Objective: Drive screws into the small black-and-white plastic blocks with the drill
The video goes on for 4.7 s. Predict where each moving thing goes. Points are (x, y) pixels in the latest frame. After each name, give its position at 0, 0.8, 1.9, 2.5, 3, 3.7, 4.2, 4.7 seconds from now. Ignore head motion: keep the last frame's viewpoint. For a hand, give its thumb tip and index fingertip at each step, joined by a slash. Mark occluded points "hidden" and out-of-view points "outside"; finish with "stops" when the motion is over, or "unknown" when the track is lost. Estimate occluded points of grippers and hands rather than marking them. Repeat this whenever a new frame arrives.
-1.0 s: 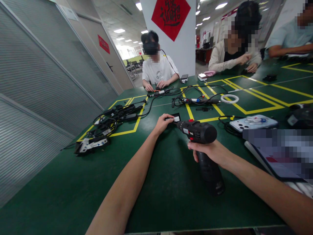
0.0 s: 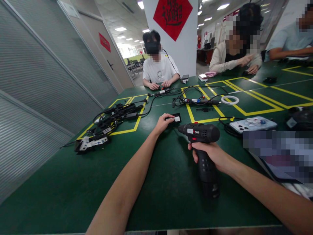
black cordless drill: (205, 150) (205, 156) (194, 165) stops
black plastic block: (176, 117) (174, 118) (174, 117) (169, 118) (175, 118) (172, 118) (129, 134) (86, 171)
left hand: (173, 119)/(174, 118) (174, 122)/(175, 114) (177, 122)/(175, 114) (185, 127)/(186, 120) (175, 124)/(175, 114) (175, 123)/(173, 118) (128, 133)/(125, 134) (87, 168)/(79, 169)
right hand: (192, 144)/(190, 148) (192, 152)/(190, 150) (179, 124)/(182, 113) (181, 123)/(179, 114) unknown

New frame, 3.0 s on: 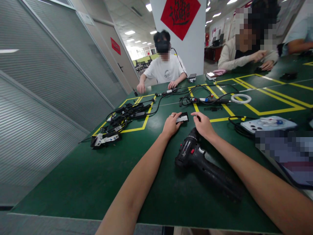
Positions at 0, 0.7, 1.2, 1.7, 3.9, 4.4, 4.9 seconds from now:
black plastic block: (182, 117) (180, 117) (138, 132) (101, 165) (99, 167) (102, 168) (106, 170)
white plastic block: (181, 119) (183, 119) (186, 121) (186, 121) (102, 153) (100, 158) hidden
left hand: (183, 122)/(183, 113) (182, 122)/(181, 117) (138, 131)/(134, 132) (102, 162)/(95, 163) (108, 152)/(105, 158) (107, 155)/(101, 159) (123, 145)/(111, 142)

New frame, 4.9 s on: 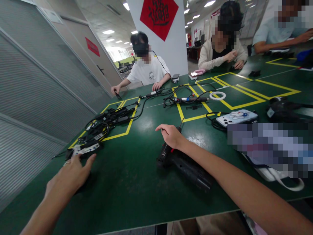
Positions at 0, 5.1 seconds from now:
black plastic block: (83, 184) (157, 127)
left hand: (101, 155)/(89, 153) (156, 125)/(156, 120)
right hand: (163, 130)/(155, 131) (165, 160)/(156, 144)

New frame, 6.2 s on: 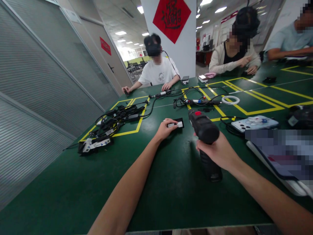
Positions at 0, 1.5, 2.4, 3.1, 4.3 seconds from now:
black cordless drill: (206, 142) (211, 158) (211, 157) (204, 157) (207, 149)
right hand: (197, 140)/(197, 126) (197, 156)/(193, 149) (196, 155)/(193, 153) (190, 160)/(188, 152) (193, 150)/(192, 147)

